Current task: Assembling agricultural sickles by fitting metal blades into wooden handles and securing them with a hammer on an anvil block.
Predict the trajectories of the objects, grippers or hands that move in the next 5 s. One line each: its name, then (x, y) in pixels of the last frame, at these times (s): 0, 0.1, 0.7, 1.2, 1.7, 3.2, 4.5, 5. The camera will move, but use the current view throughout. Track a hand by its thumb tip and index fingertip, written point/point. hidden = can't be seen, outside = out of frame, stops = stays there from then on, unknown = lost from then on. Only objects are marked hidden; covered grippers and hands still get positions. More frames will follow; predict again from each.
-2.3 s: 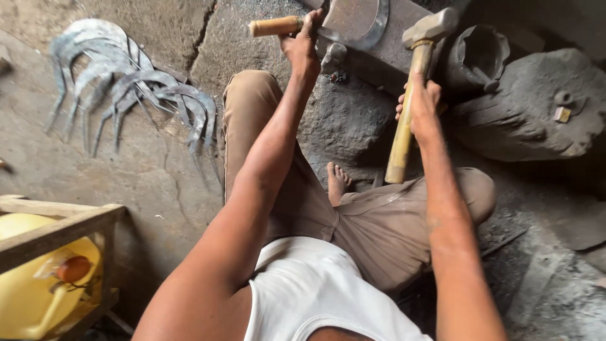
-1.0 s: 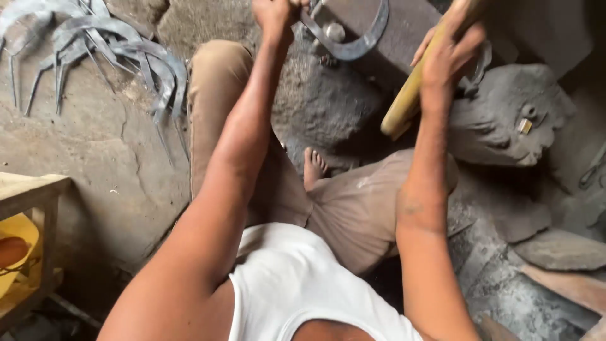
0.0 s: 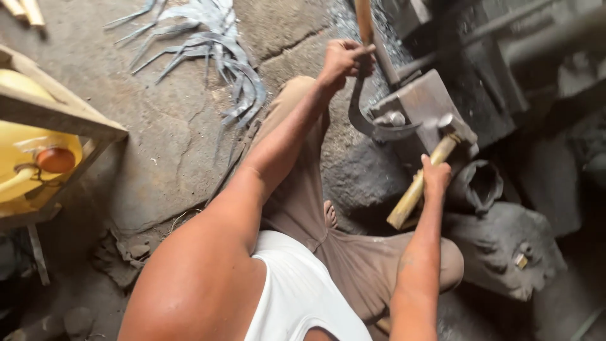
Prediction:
hammer with yellow wooden handle: (436, 163) (432, 154) (420, 147) (424, 142) (423, 145) (512, 205) (431, 187) (431, 188)
curved metal sickle blade: hidden hidden hidden hidden (232, 90) (412, 149) (429, 141) (399, 163)
left hand: (371, 46)/(368, 53) (362, 38)/(362, 45) (178, 29)/(179, 35) (228, 128)/(217, 123) (221, 118)/(218, 112) (381, 168)/(377, 179) (391, 176)/(393, 177) (390, 149)/(389, 147)
right hand: (422, 152)/(427, 164) (420, 148)/(435, 160) (409, 149)/(420, 164) (411, 146)/(424, 161) (403, 149)/(416, 161) (467, 192)/(481, 201) (421, 170)/(426, 174) (414, 181)/(415, 181)

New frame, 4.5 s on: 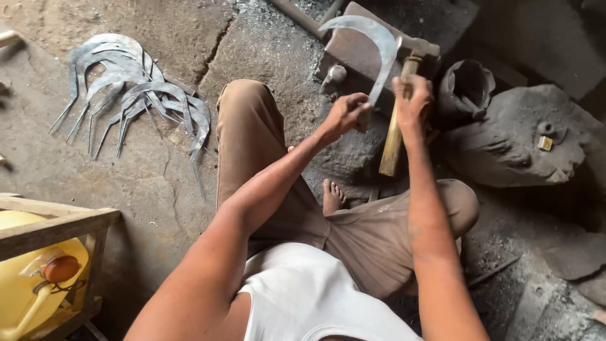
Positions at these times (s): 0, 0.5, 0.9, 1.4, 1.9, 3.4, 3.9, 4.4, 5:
hammer with yellow wooden handle: (404, 93) (395, 92) (392, 85) (421, 59) (382, 67) (416, 83) (403, 97) (413, 98) (413, 98)
curved metal sickle blade: (386, 49) (360, 86) (331, 67) (333, 67) (331, 62) (328, 75) (319, 78) (297, 75) (288, 86)
left hand: (366, 104)/(370, 106) (346, 77)/(345, 75) (323, 79)/(329, 82) (332, 78)/(333, 82) (332, 74)/(330, 79) (315, 85)/(320, 84) (304, 93)/(308, 93) (301, 76)/(310, 83) (276, 63)/(294, 67)
right hand: (392, 83)/(400, 85) (383, 96)/(385, 96) (386, 93)/(387, 98) (422, 65)/(433, 67) (376, 82)/(385, 81) (430, 55)/(421, 72) (417, 62)/(401, 83) (449, 199)/(460, 198) (397, 241)/(404, 241)

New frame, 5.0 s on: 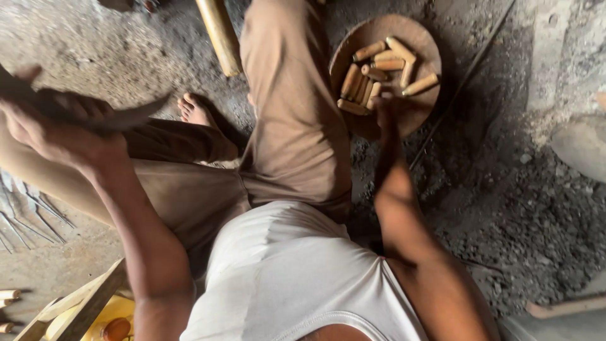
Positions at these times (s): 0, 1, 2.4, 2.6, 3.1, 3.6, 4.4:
hammer with yellow wooden handle: (218, 33) (218, 33) (218, 33) (218, 33) outside (169, 27) (149, 132)
curved metal sickle blade: (57, 104) (248, 149) (47, 122) (122, 35) hidden hidden hidden
short wooden sickle handle: (374, 95) outside (105, 19) outside outside outside outside
left hand: outside/(34, 78) (200, 210)/(220, 205) (38, 100)/(22, 98) (17, 3)/outside outside outside outside
right hand: (373, 97)/(382, 89) outside outside outside outside outside (175, 97)/(167, 55)

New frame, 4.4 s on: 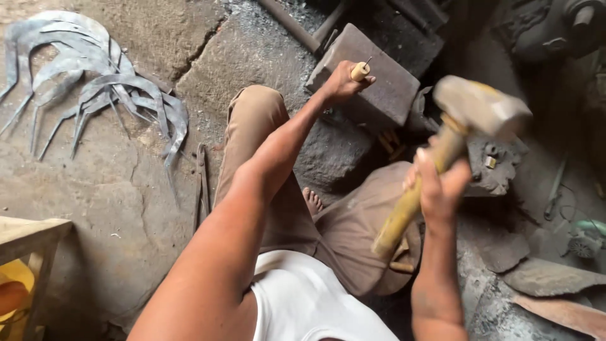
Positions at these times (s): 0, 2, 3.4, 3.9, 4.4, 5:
hammer with yellow wooden handle: (440, 161) hidden hidden (476, 339) (475, 328) (555, 327)
short wooden sickle handle: (359, 72) (351, 123) stops
short metal pipe piece: (157, 82) hidden (123, 72) (324, 76) (407, 112) (406, 117)
left hand: (375, 80)/(361, 84) (163, 83)/(141, 82) (127, 64)/(121, 73) (313, 58)/(294, 41) (388, 106)/(391, 97) (390, 113)/(391, 104)

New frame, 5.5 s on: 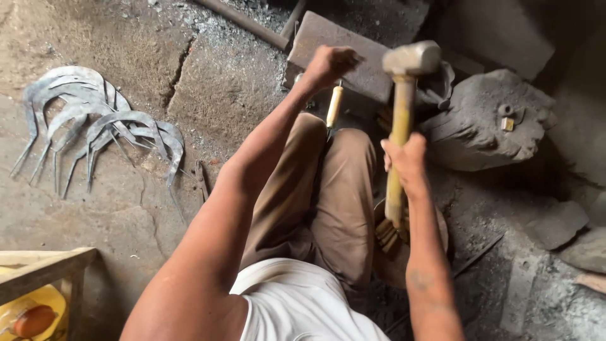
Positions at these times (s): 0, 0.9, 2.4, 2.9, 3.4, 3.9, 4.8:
hammer with yellow wooden handle: (401, 123) (509, 141) (386, 112) (426, 132) (402, 134) (438, 152) (424, 75)
curved metal sickle blade: (326, 147) (333, 189) hidden hidden hidden hidden (328, 155)
short wooden sickle handle: (334, 105) (348, 84) (347, 89) (347, 85) (360, 91) (361, 73) (357, 79)
short metal pipe piece: (350, 60) (223, 50) stops
left hand: (349, 61)/(352, 59) (355, 85)/(342, 93) (359, 95)/(351, 98) (354, 93)/(357, 87) (361, 100)/(366, 95) (368, 85)/(359, 84) (354, 81)/(355, 101)
right hand: (382, 140)/(389, 146) (499, 171)/(452, 156) (381, 118)/(379, 132) (420, 131)/(410, 144) (394, 136)/(395, 146) (437, 147)/(421, 159) (421, 64)/(409, 83)

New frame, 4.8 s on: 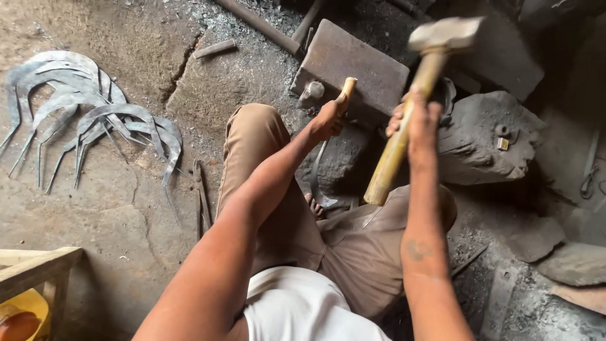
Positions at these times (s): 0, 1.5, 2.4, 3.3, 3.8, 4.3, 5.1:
hammer with yellow wooden handle: (417, 97) (382, 114) (363, 92) (370, 116) (390, 110) (387, 111) (376, 106)
curved metal sickle blade: (316, 170) (293, 111) (330, 74) (350, 76) (340, 88) (344, 88) (327, 80)
short wooden sickle handle: (347, 92) (271, 38) (262, 64) (325, 126) (317, 155) (319, 159) (320, 161)
left hand: (343, 93)/(343, 114) (293, 49)/(294, 63) (293, 63)/(282, 60) (338, 118)/(345, 97) (336, 122)/(334, 134) (340, 118)/(333, 135) (331, 124)/(329, 138)
right hand: (414, 86)/(402, 104) (373, 107)/(377, 122) (354, 94)/(358, 106) (364, 109)/(365, 122) (389, 100)/(385, 119) (383, 101)/(381, 117) (368, 99)/(372, 114)

